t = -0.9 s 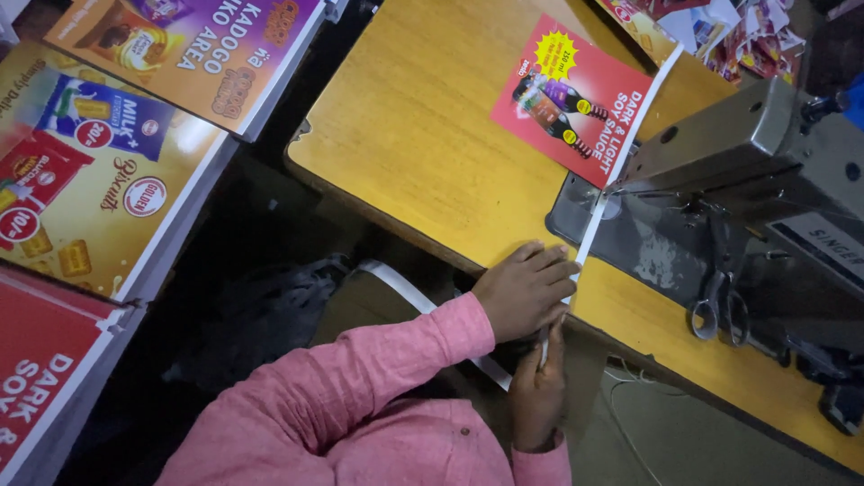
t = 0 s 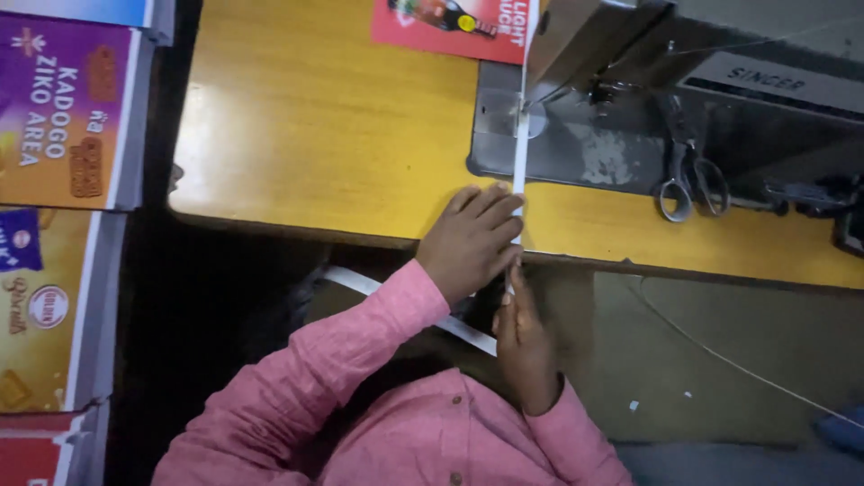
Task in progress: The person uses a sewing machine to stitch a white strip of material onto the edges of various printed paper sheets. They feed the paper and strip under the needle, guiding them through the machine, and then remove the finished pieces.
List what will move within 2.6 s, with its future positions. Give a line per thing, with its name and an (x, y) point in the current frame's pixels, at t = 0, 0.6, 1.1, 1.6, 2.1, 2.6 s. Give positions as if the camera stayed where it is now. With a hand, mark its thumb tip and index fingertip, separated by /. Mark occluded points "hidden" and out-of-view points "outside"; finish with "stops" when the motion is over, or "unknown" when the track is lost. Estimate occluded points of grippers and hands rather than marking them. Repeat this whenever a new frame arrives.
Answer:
white fabric strip: (518, 182) (522, 154) (524, 138) (524, 139) (529, 126) (531, 134)
left hand: (529, 249)/(522, 225) (527, 217)/(521, 201) (515, 185)/(521, 178) (512, 152)/(521, 144) (511, 25)/(500, 17) outside/(536, 9)
right hand: (508, 296)/(512, 259) (515, 274)/(516, 238) (520, 206)/(515, 186) (525, 177)/(522, 154) (534, 163)/(525, 142) (667, 199)/(673, 202)

